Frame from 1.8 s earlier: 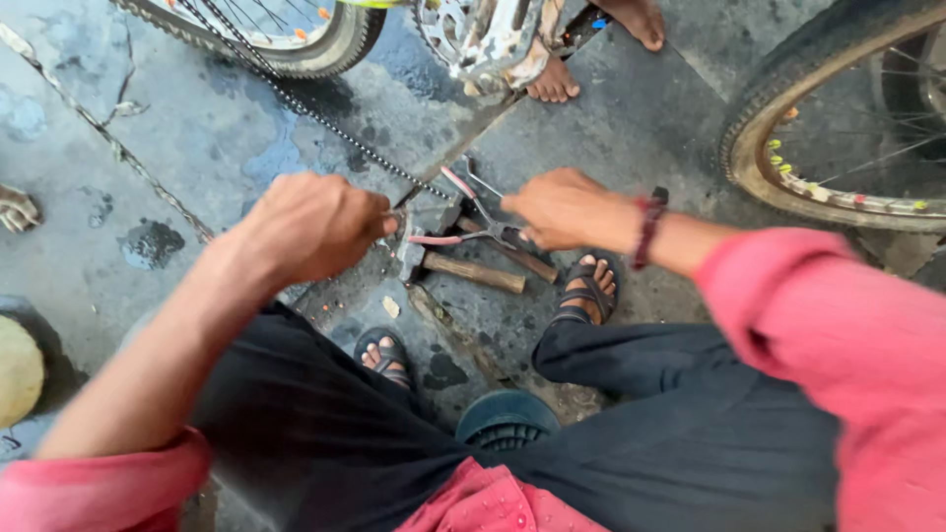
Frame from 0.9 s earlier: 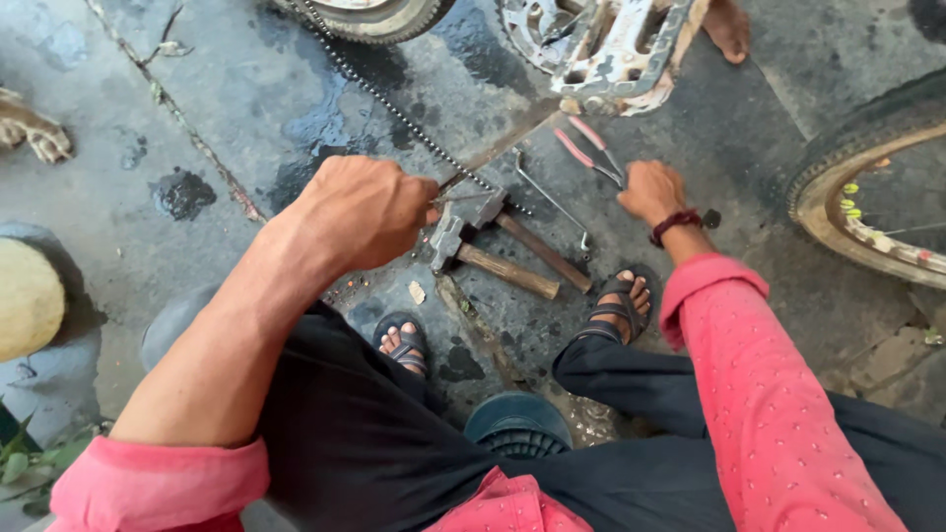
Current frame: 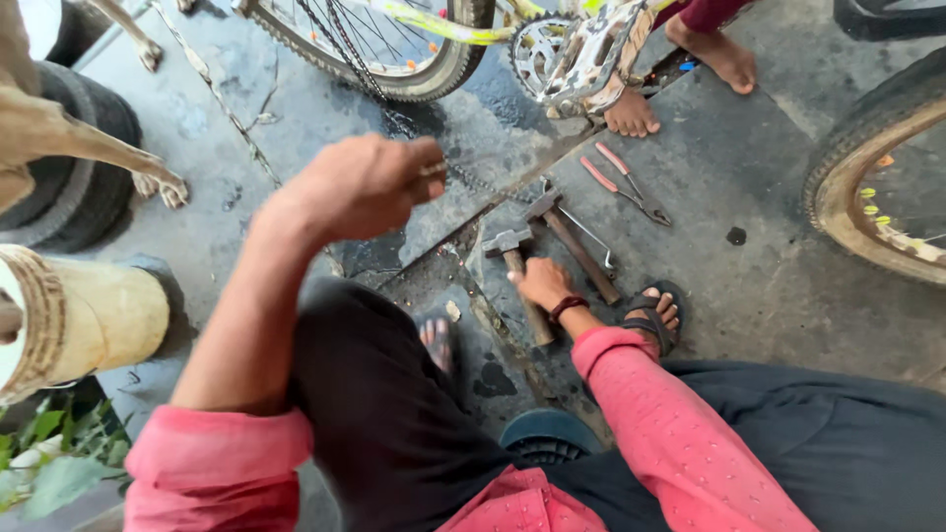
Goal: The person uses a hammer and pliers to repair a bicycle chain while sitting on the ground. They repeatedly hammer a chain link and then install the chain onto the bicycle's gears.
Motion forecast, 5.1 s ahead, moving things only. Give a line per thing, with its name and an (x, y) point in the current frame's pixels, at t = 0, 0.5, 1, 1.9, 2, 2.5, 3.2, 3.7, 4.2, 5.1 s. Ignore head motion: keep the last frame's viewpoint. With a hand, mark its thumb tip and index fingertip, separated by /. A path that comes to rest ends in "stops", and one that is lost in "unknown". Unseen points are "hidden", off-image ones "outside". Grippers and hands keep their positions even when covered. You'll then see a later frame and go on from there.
short hammer with a thick handle and block head: (522, 278) (516, 298) stops
hammer with a long brown wooden handle: (572, 247) (500, 186) (475, 178) (444, 181) (438, 182) (449, 194) (448, 191) (450, 183) (442, 186) (447, 192)
thin metal punch: (451, 164) (478, 216) (491, 241) (495, 236) stops
left hand: (444, 184)/(430, 171) (438, 205)/(431, 219) (479, 240)/(476, 242) (483, 237)/(480, 240) (483, 236)/(481, 239) (482, 236)/(477, 240) (484, 238)/(476, 244) (486, 240)/(481, 241) stops
right hand: (511, 275)/(530, 273) (546, 239)/(559, 209) (552, 232)/(564, 224) (538, 233)/(542, 229) (535, 235)/(537, 230) (538, 239)/(548, 238) (538, 241)/(548, 237) (538, 236)/(548, 238) (534, 239)/(543, 236) (536, 246)/(543, 238)

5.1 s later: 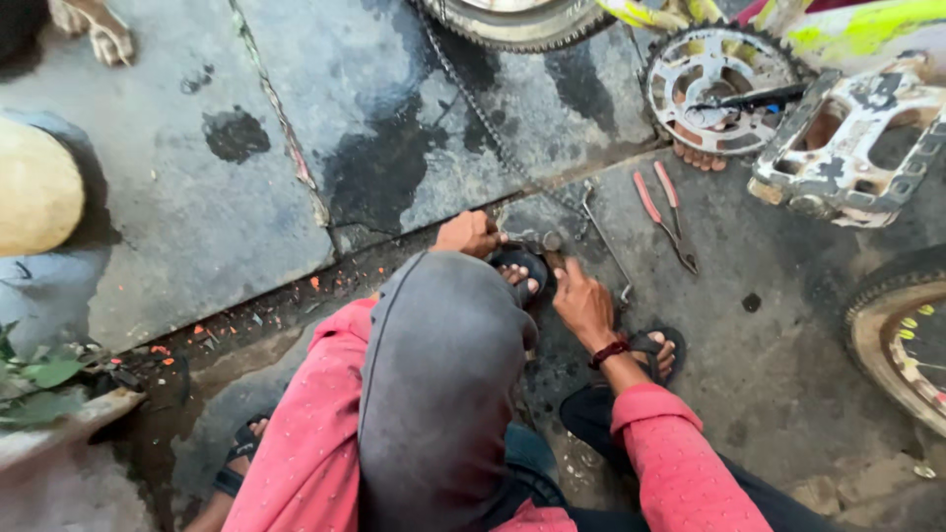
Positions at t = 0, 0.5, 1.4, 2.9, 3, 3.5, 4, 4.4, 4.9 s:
hammer with a long brown wooden handle: (556, 260) (562, 247) (563, 239) (554, 252) (557, 244) (557, 243) (559, 237) (560, 239) (555, 249)
right hand: (560, 269)/(567, 260) (566, 259)/(571, 259) (565, 252)/(571, 239) (552, 262)/(560, 233) stops

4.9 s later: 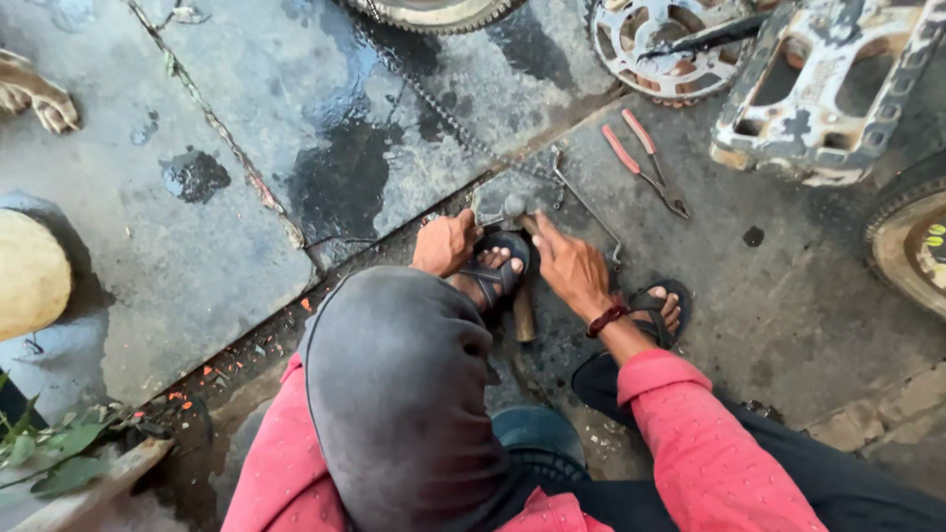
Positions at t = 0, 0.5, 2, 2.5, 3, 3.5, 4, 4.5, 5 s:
thin metal punch: (489, 222) (485, 214) (484, 215) (487, 209) (486, 215) (487, 217) (484, 204) (486, 211) (485, 214)

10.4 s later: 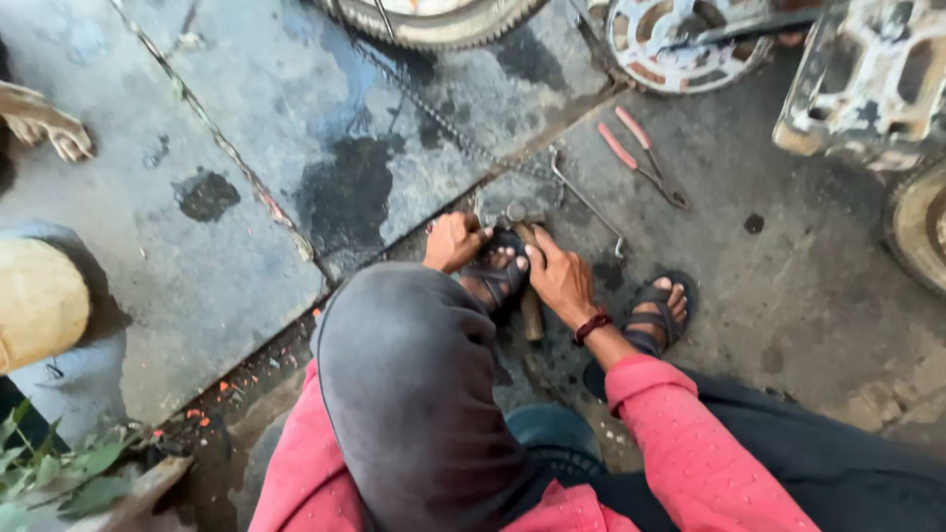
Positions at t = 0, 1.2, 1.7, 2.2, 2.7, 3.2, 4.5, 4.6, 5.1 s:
hammer with a long brown wooden handle: (525, 232) (523, 222) (523, 217) (522, 223) (523, 219) (579, 198) (675, 225) stops
thin metal punch: (495, 226) (497, 219) (495, 220) (494, 220) (492, 214) (490, 207) (628, 269) (646, 280) (667, 258)
left hand: (490, 226)/(477, 229) (486, 222)/(476, 231) (488, 219)/(477, 230) (485, 217)/(475, 229) (489, 214)/(476, 226) (484, 200)/(488, 209) (674, 310)/(678, 271) (694, 310)/(688, 267) (679, 256)/(667, 236)
right hand: (530, 245)/(535, 223) (529, 236)/(534, 212) (528, 232)/(535, 209) (529, 235)/(534, 213) (529, 236)/(536, 213) (581, 215)/(597, 191) (612, 273)/(578, 221) (634, 279)/(607, 240) (665, 279)/(652, 258)

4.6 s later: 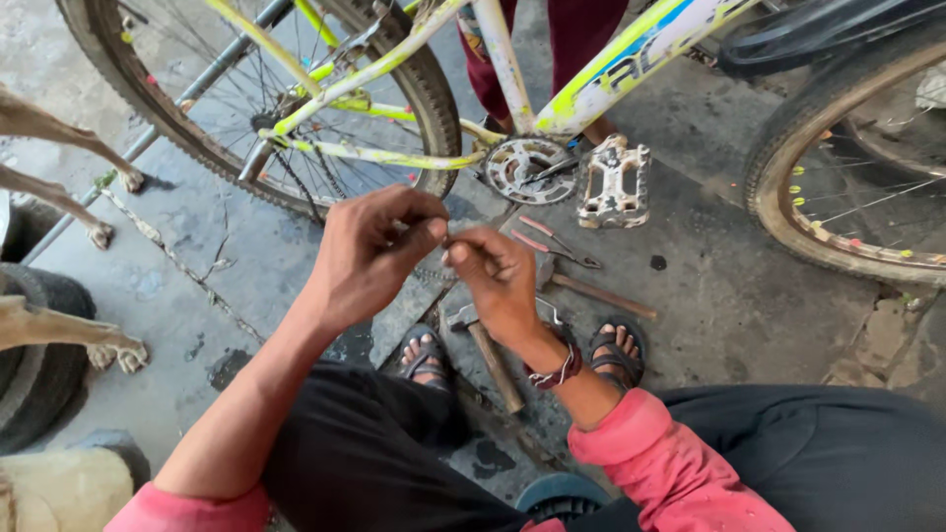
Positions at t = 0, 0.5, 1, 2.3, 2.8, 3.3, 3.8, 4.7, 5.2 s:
thin metal punch: (446, 241) (449, 230) (550, 277) (483, 321) (481, 302) (479, 301) (478, 306) (469, 312) hidden
bicycle chain: (307, 195) (307, 195) (307, 195) (369, 232) (370, 249) (372, 252) (369, 252) (370, 252) (359, 256)
left hand: (438, 229)/(436, 219) (435, 218)/(432, 215) (450, 295)/(448, 255) (463, 281)/(458, 276) (454, 320)/(453, 318) (451, 317)/(450, 312) stops
right hand: (455, 251)/(447, 244) (463, 245)/(461, 242) (563, 285)/(564, 276) (475, 322)/(480, 315) (472, 309)/(474, 306) (474, 312)/(472, 308) (474, 313)/(474, 307) (474, 315)/(476, 309) (516, 324)/(524, 320)

